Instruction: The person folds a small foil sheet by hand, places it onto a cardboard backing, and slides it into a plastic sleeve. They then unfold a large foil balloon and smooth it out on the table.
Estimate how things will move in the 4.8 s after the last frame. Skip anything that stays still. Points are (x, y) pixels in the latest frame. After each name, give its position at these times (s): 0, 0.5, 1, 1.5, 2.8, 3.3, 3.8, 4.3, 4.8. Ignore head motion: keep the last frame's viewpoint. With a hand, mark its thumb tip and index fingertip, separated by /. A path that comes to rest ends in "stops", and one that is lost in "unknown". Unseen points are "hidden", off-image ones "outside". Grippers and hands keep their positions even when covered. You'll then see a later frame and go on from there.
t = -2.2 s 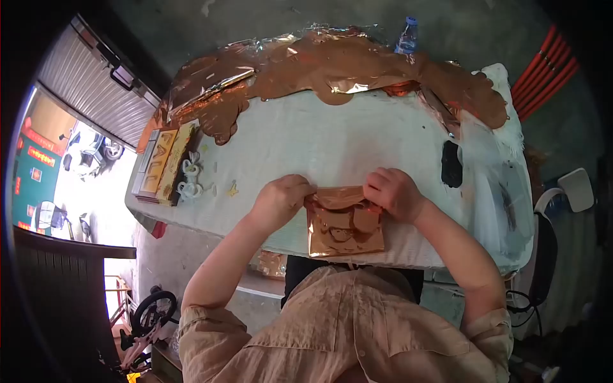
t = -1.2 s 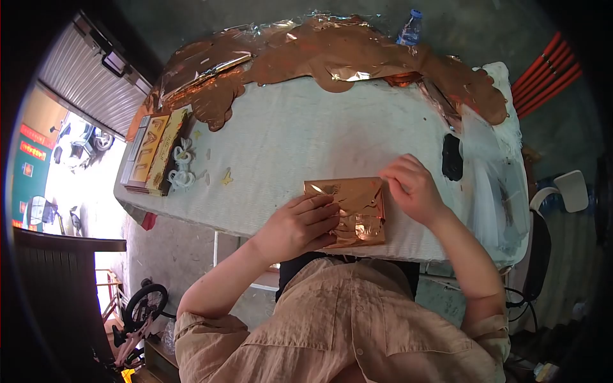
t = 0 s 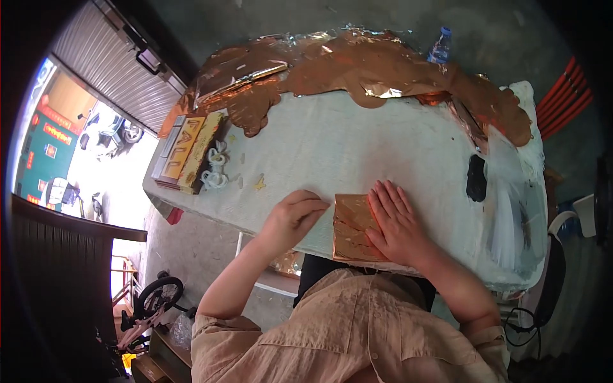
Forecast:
left hand: (319, 213)/(326, 206) (330, 213)/(337, 203) (333, 214)/(340, 203) (337, 224)/(330, 209) (352, 232)/(351, 214) (328, 230)/(336, 215) (331, 234)/(341, 222) (331, 225)/(337, 207) (338, 216)/(340, 207)

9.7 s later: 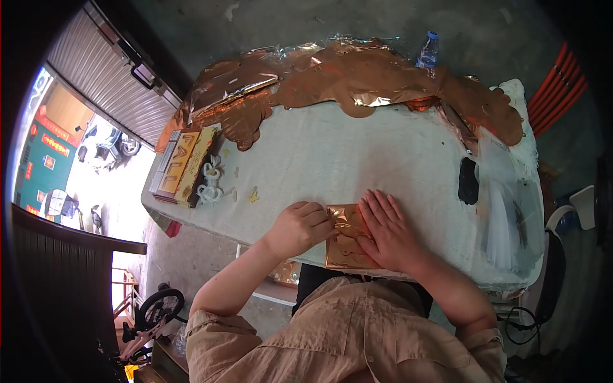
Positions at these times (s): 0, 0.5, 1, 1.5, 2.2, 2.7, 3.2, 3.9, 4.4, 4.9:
small folded copper foil sheet: (353, 236) (353, 236) (351, 238) (362, 218) (362, 215) (362, 241) (372, 249) (360, 215) (372, 198) (383, 182)
left hand: (330, 234)/(331, 225) (322, 246)/(332, 224) (317, 260)/(336, 232) (335, 226)/(342, 214) (340, 241)/(343, 211) (338, 272)/(348, 235) (334, 264)/(345, 250) (328, 227)/(330, 222) (341, 210)/(346, 216) (357, 207)/(358, 208)

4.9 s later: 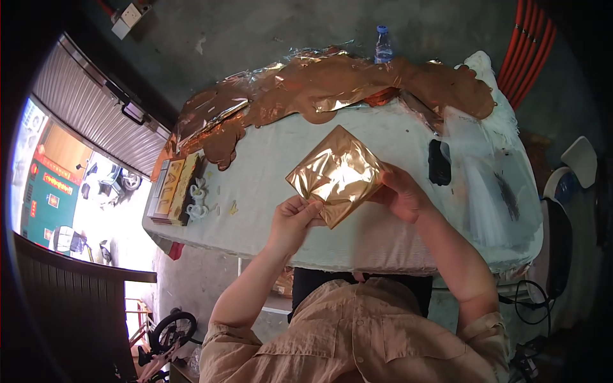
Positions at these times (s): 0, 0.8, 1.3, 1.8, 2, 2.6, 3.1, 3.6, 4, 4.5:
small folded copper foil sheet: (337, 176) (370, 157) (372, 154) (372, 155) (372, 156) (383, 143) (357, 163) (352, 172) (345, 177) (345, 178)
cardboard backing card with yellow printed front: (173, 188) (173, 188) (170, 182) (169, 178) (168, 178) (214, 163) (323, 199) (325, 200) (329, 205) (328, 209)
left hand: (318, 204)/(320, 205) (301, 192)/(304, 190) (186, 187)/(183, 192) (181, 186)/(178, 189) (177, 187)/(174, 190) (171, 182)/(176, 185) (295, 193)/(294, 197) (291, 195)/(292, 190) (294, 199)/(293, 195) (286, 201)/(291, 196)
right hand: (379, 173)/(363, 167) (372, 185)/(370, 173) (376, 184)/(375, 170) (377, 186)/(376, 173) (377, 186)/(375, 171) (384, 175)/(383, 161) (364, 194)/(361, 177) (359, 199)/(360, 197) (354, 203)/(354, 200) (352, 204)/(353, 199)

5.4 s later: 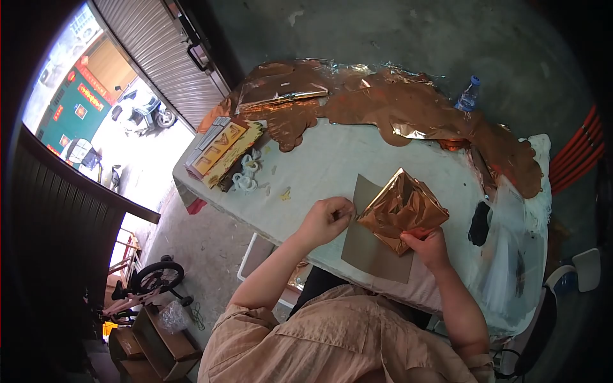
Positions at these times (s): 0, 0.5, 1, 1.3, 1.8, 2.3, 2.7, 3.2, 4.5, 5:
small folded copper foil sheet: (402, 211) (403, 211) (403, 211) (404, 211) (442, 192) (412, 208) (388, 226) (394, 229) stops
left hand: (347, 215)/(349, 214) (338, 216)/(335, 216) (259, 158)/(259, 159) (260, 156)/(258, 157) (371, 218)/(374, 212) (345, 239)/(349, 228) (352, 239)/(356, 225) (382, 250)/(394, 233) (377, 248)/(389, 211) (368, 259)/(389, 209)
right hand: (402, 236)/(404, 232) (403, 236)/(404, 234) (403, 236)/(404, 233) (404, 236)/(406, 231) (435, 218)/(437, 211) (420, 234)/(417, 226) (399, 243)/(399, 238) (398, 249)/(399, 227) (394, 263)/(409, 205) (409, 272)/(419, 205)

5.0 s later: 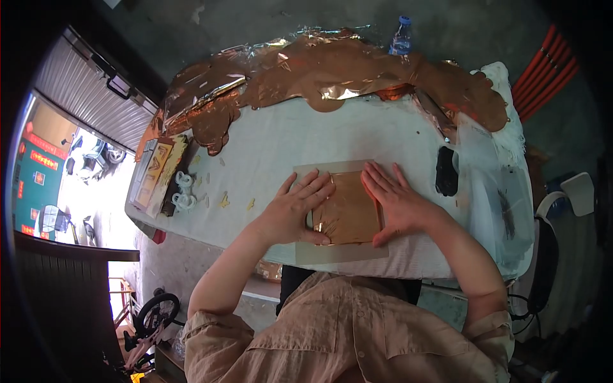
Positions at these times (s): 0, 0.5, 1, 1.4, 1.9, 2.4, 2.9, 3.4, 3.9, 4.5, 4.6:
left hand: (326, 244)/(333, 184) (325, 243)/(332, 184) (321, 240)/(324, 188) (339, 249)/(339, 222) (354, 242)/(355, 235) (359, 240)/(358, 235) (362, 245)/(358, 238) (363, 242)/(362, 236) (350, 250)/(357, 242) (332, 258)/(347, 246) (326, 258)/(338, 247)
right hand: (376, 245)/(367, 170) (344, 227)/(346, 177) (341, 231)/(346, 178) (347, 214)/(345, 178) (348, 212)/(345, 179) (351, 212)/(346, 179) (351, 212)/(346, 179) (351, 211)/(346, 179) (347, 214)/(346, 180) (348, 217)/(347, 179) (345, 220)/(347, 180)

